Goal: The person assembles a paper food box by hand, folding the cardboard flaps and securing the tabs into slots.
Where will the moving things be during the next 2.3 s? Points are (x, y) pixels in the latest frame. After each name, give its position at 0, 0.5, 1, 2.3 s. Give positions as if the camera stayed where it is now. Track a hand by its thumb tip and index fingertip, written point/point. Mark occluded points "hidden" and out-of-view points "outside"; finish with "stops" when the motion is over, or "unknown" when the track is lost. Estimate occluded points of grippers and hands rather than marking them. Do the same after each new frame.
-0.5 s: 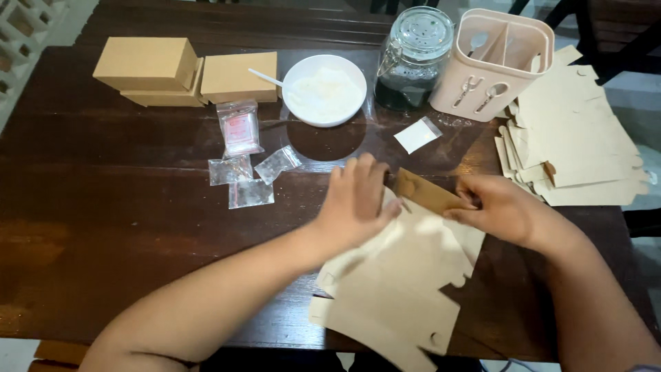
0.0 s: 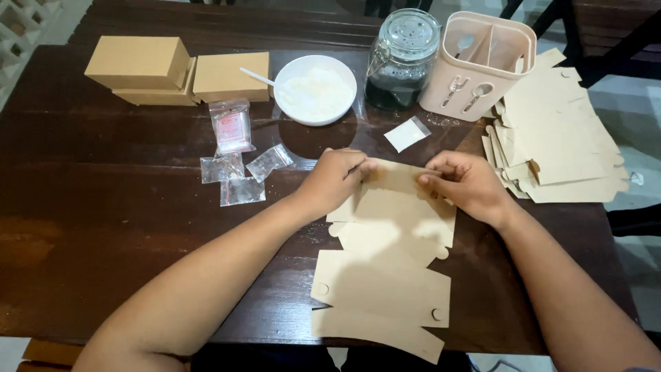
left hand: (374, 162)/(367, 178) (377, 169)/(362, 191) (375, 166)/(365, 182) (373, 171)/(364, 182)
right hand: (421, 181)/(423, 173) (420, 184)/(423, 178) (442, 151)/(442, 146) (424, 179)/(421, 177)

